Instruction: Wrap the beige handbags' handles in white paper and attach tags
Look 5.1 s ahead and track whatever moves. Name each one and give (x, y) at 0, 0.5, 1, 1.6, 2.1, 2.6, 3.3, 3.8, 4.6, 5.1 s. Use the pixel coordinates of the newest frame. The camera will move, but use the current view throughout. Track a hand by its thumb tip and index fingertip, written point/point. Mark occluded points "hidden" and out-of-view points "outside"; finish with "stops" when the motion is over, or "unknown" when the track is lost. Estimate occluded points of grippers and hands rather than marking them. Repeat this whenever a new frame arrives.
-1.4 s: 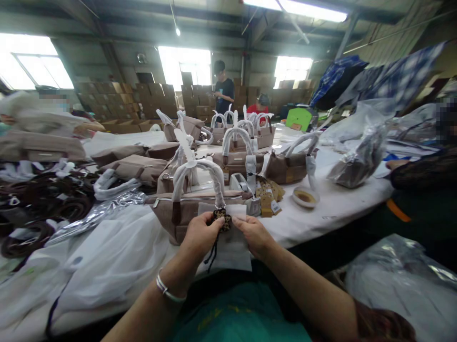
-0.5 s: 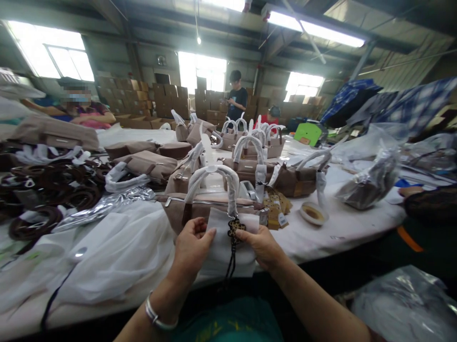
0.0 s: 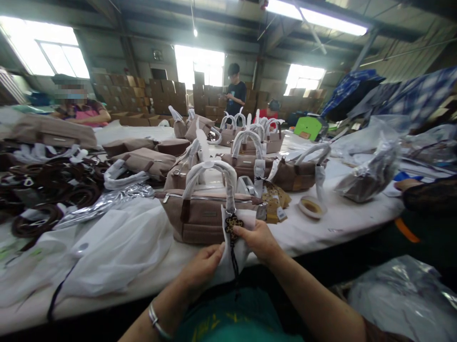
white wrapping paper sheet: (236, 245) (227, 256) (233, 259) (238, 256) (239, 257) (234, 258) (228, 254) (228, 243) (228, 243) (226, 252)
left hand: (225, 242)/(232, 250) (206, 244)/(230, 251) (231, 227)/(231, 236) (232, 219)/(235, 232) (234, 222)/(235, 231) (232, 224)/(234, 232) (232, 222)/(234, 231) (233, 222)/(233, 228) (232, 222)/(233, 228) (231, 222)/(232, 233)
right hand: (232, 227)/(230, 222) (231, 226)/(230, 220) (232, 226)/(231, 223) (229, 226)/(227, 222) (240, 227)/(241, 228) (236, 228)/(234, 227) (243, 224)/(239, 225) (281, 209)/(278, 212) (265, 208)/(265, 212) (260, 221)/(262, 228)

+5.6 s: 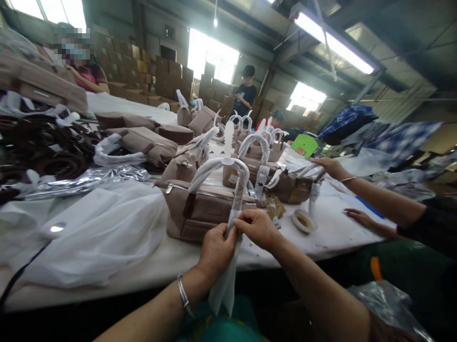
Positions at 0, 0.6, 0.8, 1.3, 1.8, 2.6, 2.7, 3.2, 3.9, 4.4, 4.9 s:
white wrapping paper sheet: (228, 266) (228, 269) (229, 269) (229, 267) (230, 260) (229, 262) (228, 253) (225, 248) (222, 250) (224, 252) (226, 248)
left hand: (237, 227)/(237, 237) (236, 229)/(236, 241) (235, 229)/(235, 240) (237, 229)/(236, 239) (239, 227)/(237, 235) (231, 262)/(228, 272) (231, 266)/(228, 273) (225, 259)/(220, 261) (224, 257)/(219, 261) (222, 260)/(220, 268) (217, 262)/(219, 268)
right hand: (236, 221)/(237, 229) (229, 217)/(240, 227) (231, 217)/(239, 226) (240, 225)/(244, 229) (246, 226)/(247, 239) (236, 254)/(230, 265) (226, 259)/(221, 265) (239, 244)/(234, 249) (267, 212)/(267, 213) (262, 229)/(261, 233) (217, 255)/(215, 264)

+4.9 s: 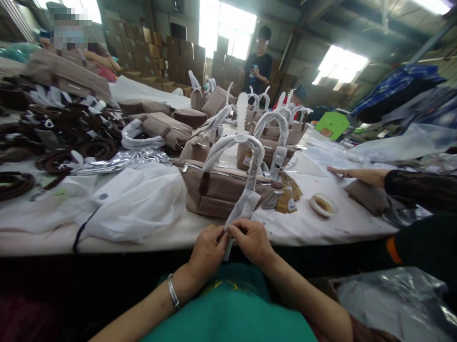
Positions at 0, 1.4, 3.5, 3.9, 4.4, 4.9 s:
beige handbag with wrapped handles and charm: (220, 192) (220, 192) (217, 183) (219, 186) (209, 186) (208, 191)
white wrapping paper sheet: (238, 220) (236, 224) (239, 206) (241, 214) (238, 220) (236, 227)
brown paper hang tag: hidden hidden (296, 184) (276, 225) (225, 201) (212, 191)
left hand: (230, 231)/(232, 237) (235, 229)/(232, 229) (206, 179)/(200, 163) (201, 166)/(204, 157) (200, 164)/(211, 163) (197, 170)/(202, 173)
right hand: (230, 226)/(228, 233) (237, 230)/(234, 235) (305, 157)/(299, 159) (252, 185)/(252, 193) (211, 173)/(214, 175) (208, 173)/(209, 177)

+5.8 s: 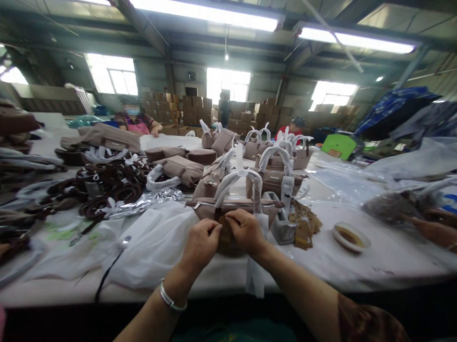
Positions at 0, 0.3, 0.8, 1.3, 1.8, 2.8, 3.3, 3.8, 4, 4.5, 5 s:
beige handbag with wrapped handles and charm: (230, 226) (230, 226) (230, 226) (230, 226) (230, 226) (234, 224) (309, 199) (363, 181) (351, 199) (343, 200) (343, 200)
white wrapping paper sheet: (256, 262) (256, 262) (256, 262) (256, 262) (256, 262) (259, 253) (341, 221) (404, 197) (384, 212) stops
brown paper hang tag: (228, 239) (225, 238) (227, 241) (228, 242) (228, 242) (223, 239) (295, 212) (349, 190) (339, 204) (338, 209) (338, 209)
left hand: (219, 226)/(223, 230) (215, 223)/(217, 229) (218, 221)/(222, 220) (217, 217)/(221, 223) (218, 218)/(221, 224) (233, 187)/(230, 185) unknown
right hand: (228, 218)/(223, 220) (222, 214)/(219, 218) (223, 214)/(224, 217) (222, 214)/(224, 218) (222, 214)/(223, 218) (291, 239)/(286, 234) (303, 259)/(294, 253) (356, 208)/(344, 220) (447, 150)/(421, 162) unknown

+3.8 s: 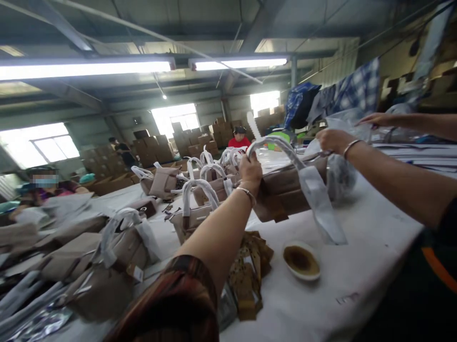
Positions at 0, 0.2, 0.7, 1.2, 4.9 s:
beige handbag with wrapped handles and charm: (287, 190) (293, 210) (288, 209) stops
white wrapping paper sheet: (321, 203) (319, 220) (316, 221) (316, 221) hidden
brown paper hang tag: (277, 209) (282, 222) (283, 229) (283, 229) hidden
left hand: (260, 159)/(262, 165) (270, 188)/(267, 185) unknown
right hand: (288, 234)/(283, 256) (333, 136)/(321, 153) unknown

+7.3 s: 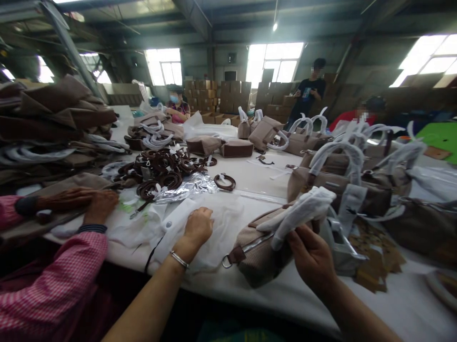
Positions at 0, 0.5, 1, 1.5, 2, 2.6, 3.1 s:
beige handbag with wrapped handles and metal ring: (266, 247) (266, 247) (265, 247) (267, 246) (267, 247) (268, 247) (281, 261)
white serrated plastic handle tie: hidden hidden hidden hidden hidden (218, 200) (270, 213)
translucent white plastic bag: (200, 233) (197, 232) (204, 229) (206, 228) (205, 226) (206, 227) (219, 245)
left hand: (211, 219)/(212, 213) (210, 211)/(211, 211) (214, 205)/(210, 201) (213, 205)/(209, 201) (209, 201)/(212, 201) (221, 194)/(219, 197) (274, 188)/(264, 188)
right hand: (287, 233)/(289, 243) (286, 232)/(283, 239) (283, 231)/(278, 232) (285, 230)/(278, 232) (284, 229)/(278, 233) (286, 229)/(280, 234) (321, 223)/(317, 240)

